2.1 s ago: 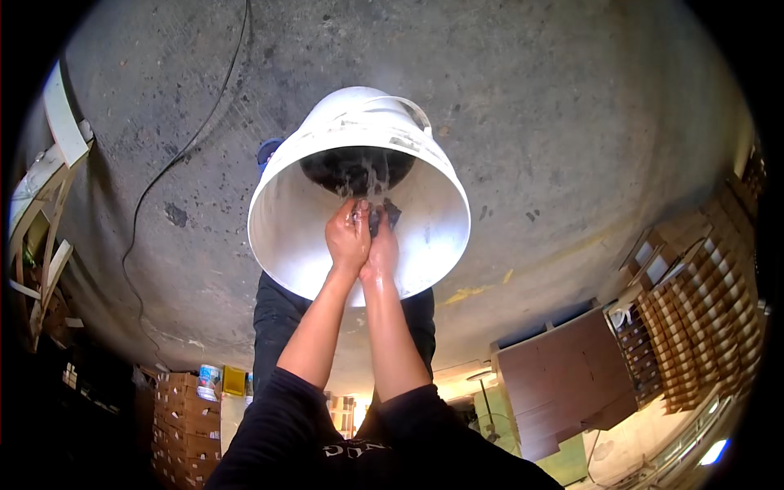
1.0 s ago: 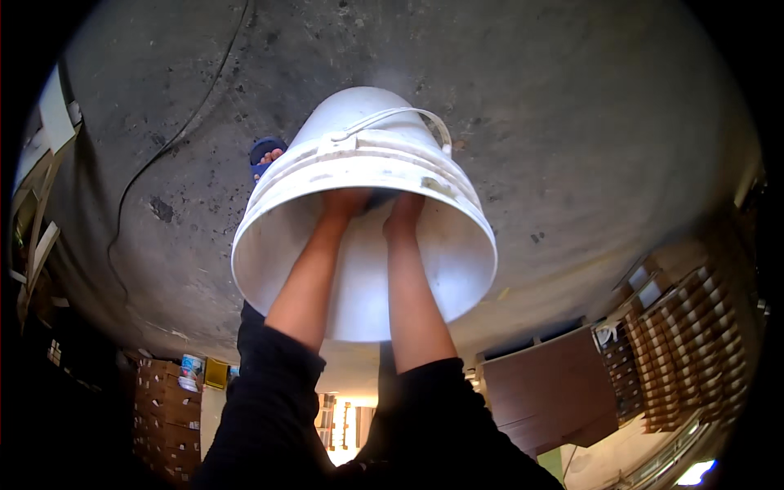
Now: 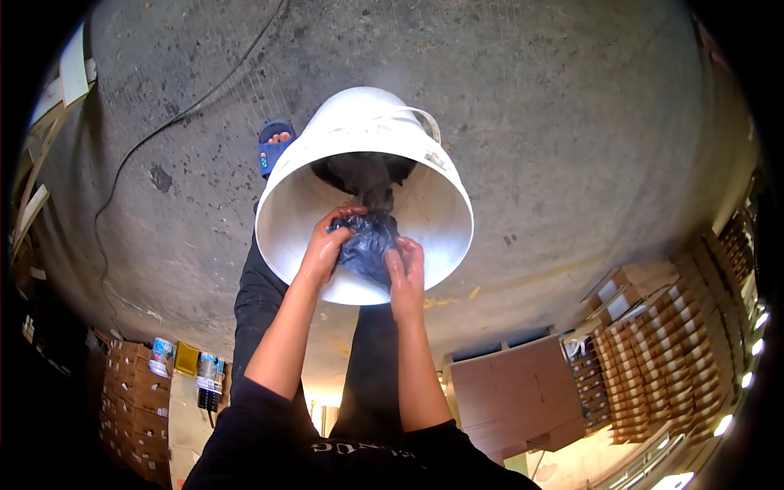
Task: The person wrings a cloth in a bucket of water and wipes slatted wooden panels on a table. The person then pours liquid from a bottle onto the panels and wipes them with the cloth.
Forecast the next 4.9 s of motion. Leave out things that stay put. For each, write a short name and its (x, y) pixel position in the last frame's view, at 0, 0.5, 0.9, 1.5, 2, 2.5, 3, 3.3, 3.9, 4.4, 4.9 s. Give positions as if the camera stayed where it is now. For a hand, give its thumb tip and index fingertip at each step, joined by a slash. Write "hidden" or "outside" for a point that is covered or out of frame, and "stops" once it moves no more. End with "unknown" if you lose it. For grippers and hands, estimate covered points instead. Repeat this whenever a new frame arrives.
blue-gray cloth: (368, 244) (366, 240) (364, 181) (377, 191) (394, 324) (408, 373) (423, 451) (409, 455) (417, 368) (387, 326) (434, 487)
left hand: (354, 231)/(362, 217) (342, 239)/(331, 207) (359, 154)/(355, 137) (365, 204)/(365, 184) (369, 374)/(360, 361) (421, 376)/(420, 358) (466, 471)/(465, 437) outside/(458, 446) (470, 379)/(461, 348) (402, 345)/(368, 245) (398, 488)/(420, 465)
right hand: (388, 252)/(400, 242) (403, 240)/(405, 231) (368, 171)/(386, 148) (414, 192)/(392, 190) (421, 299)/(382, 245) (479, 381)/(401, 290) (394, 469)/(359, 377) (376, 435)/(357, 393) (388, 312)/(391, 282) (348, 326)/(362, 291) outside/(376, 453)

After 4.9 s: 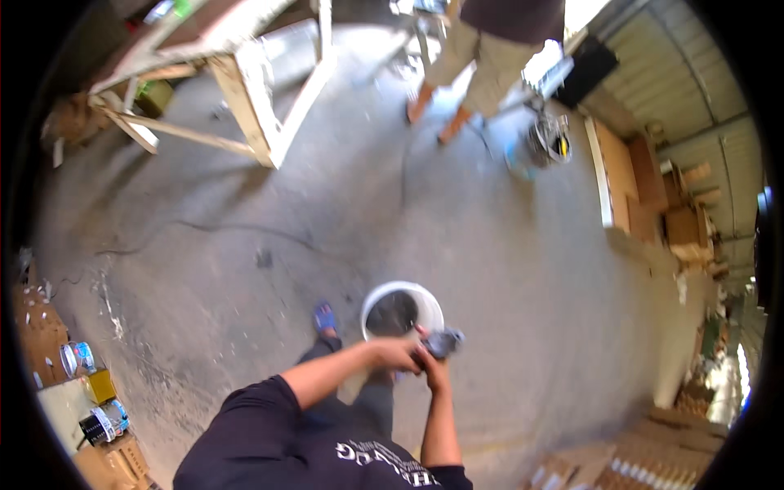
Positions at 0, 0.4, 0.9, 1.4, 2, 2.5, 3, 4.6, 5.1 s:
blue-gray cloth: (440, 345) (457, 353) (475, 323) (432, 375) (205, 224) (209, 135) (221, 73) (165, 35) (170, 27)
left hand: (418, 376)/(427, 367) (423, 371)/(418, 364) (441, 359)/(438, 348) (202, 339)/(193, 315) (204, 228)/(220, 211) (280, 80)/(282, 78) (202, 69)/(229, 52) (153, 36)/(164, 37) (166, 21)/(175, 23)
right hand: (418, 349)/(421, 331) (431, 341)/(432, 340) (454, 328)/(455, 329) (437, 347)/(437, 343) (190, 246)/(186, 240) (264, 94)/(277, 87) (206, 90)/(216, 90) (165, 32)/(182, 27) (268, 2)/outside

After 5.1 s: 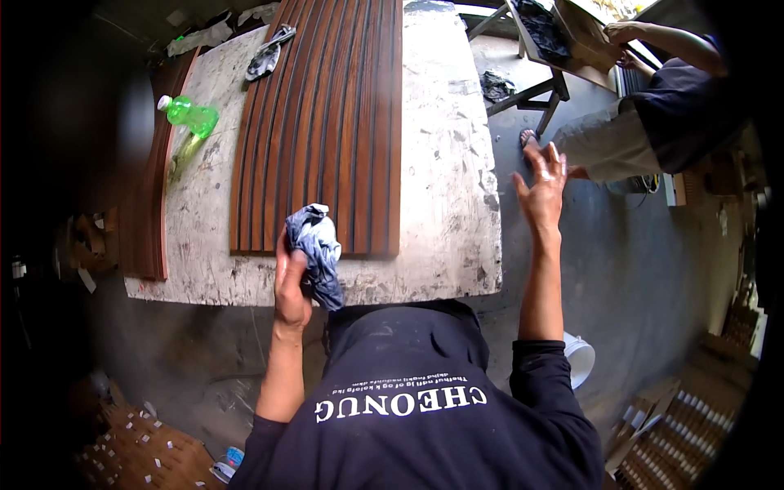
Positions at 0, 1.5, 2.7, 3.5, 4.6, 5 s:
blue-gray cloth: (317, 252) (378, 121) (351, 230) (365, 198) (356, 262) (332, 241)
left hand: (303, 251)/(302, 224) (382, 151)/(391, 137) (352, 242)/(359, 220) (359, 213)/(368, 197) (353, 279)/(362, 263) (333, 254)/(336, 232)
right hand: (506, 174)/(516, 151) (423, 153)/(407, 125) (388, 177)/(398, 157) stops

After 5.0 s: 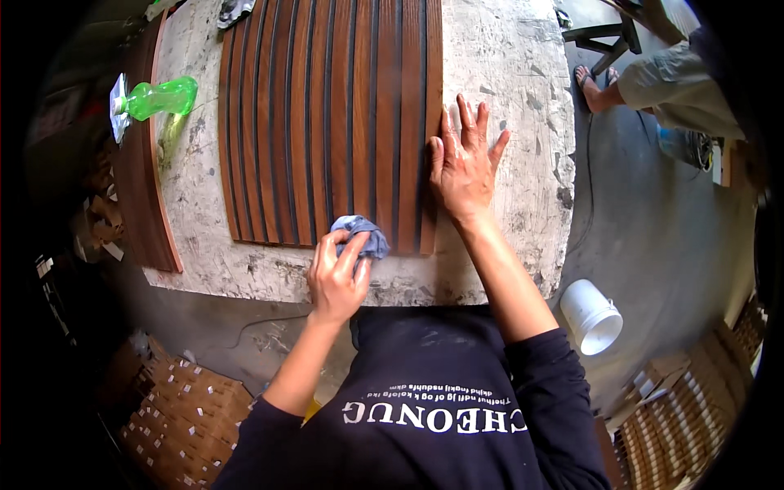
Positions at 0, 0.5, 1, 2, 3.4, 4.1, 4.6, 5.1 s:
blue-gray cloth: (359, 238) (368, 226) (354, 237) (328, 219) (313, 120) (324, 237) (323, 228) (306, 211)
left hand: (361, 254)/(363, 228) (375, 225)/(377, 205) (361, 220)/(358, 202) (331, 199)/(323, 186) (312, 118)/(303, 115) (319, 211)/(318, 209) (321, 207)/(313, 195) (311, 206)/(313, 188)

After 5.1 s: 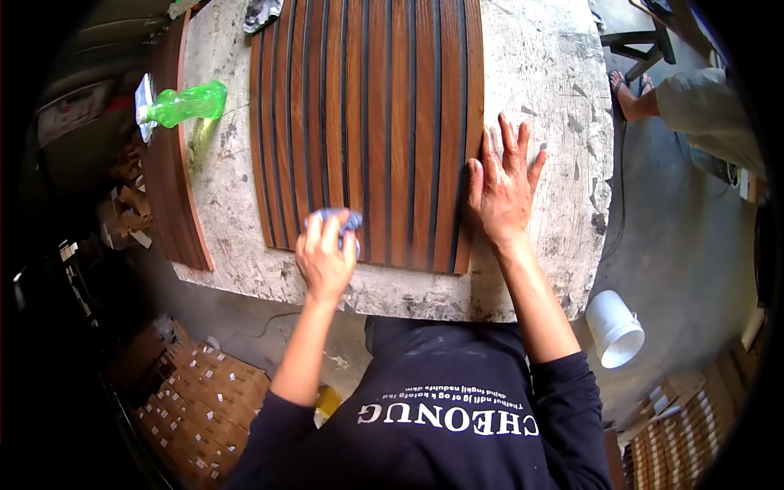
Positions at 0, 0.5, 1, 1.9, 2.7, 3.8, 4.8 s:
blue-gray cloth: (338, 224) (315, 232) (254, 201) (280, 217) outside hidden hidden
left hand: (343, 219)/(345, 201) (306, 223)/(301, 214) (303, 183)/(300, 179) (297, 219)/(296, 217) (517, 278)/(536, 243) (338, 330)/(340, 327) (264, 339)/(266, 342)
right hand: (477, 162)/(487, 130) (478, 159)/(488, 128) (484, 156)/(492, 126) (483, 150)/(493, 120) outside (384, 274)/(394, 261) (178, 243)/(176, 234)

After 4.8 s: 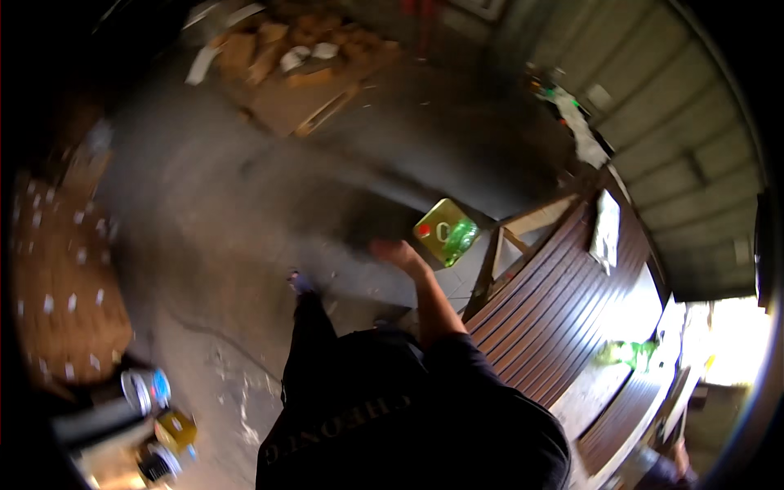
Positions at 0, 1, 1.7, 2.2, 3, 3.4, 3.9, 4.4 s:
white cloth: (605, 230) (605, 230) (578, 181) (627, 165) (677, 220) (680, 244) (682, 256) (677, 242)
left hand: (291, 424)/(292, 428) (320, 110)/(322, 111) (498, 98)/(497, 101) (624, 164)/(618, 178) (667, 228)/(661, 242) (680, 258)/(674, 266) (679, 267)/(686, 280) (684, 242)/(676, 266)
right hand: (365, 261)/(367, 245) (408, 234)/(415, 242) (583, 196)/(590, 208) (627, 180)/(632, 180) (683, 235)/(682, 252) (703, 240)/(703, 261) (671, 246)/(664, 258) (662, 256)/(662, 265)

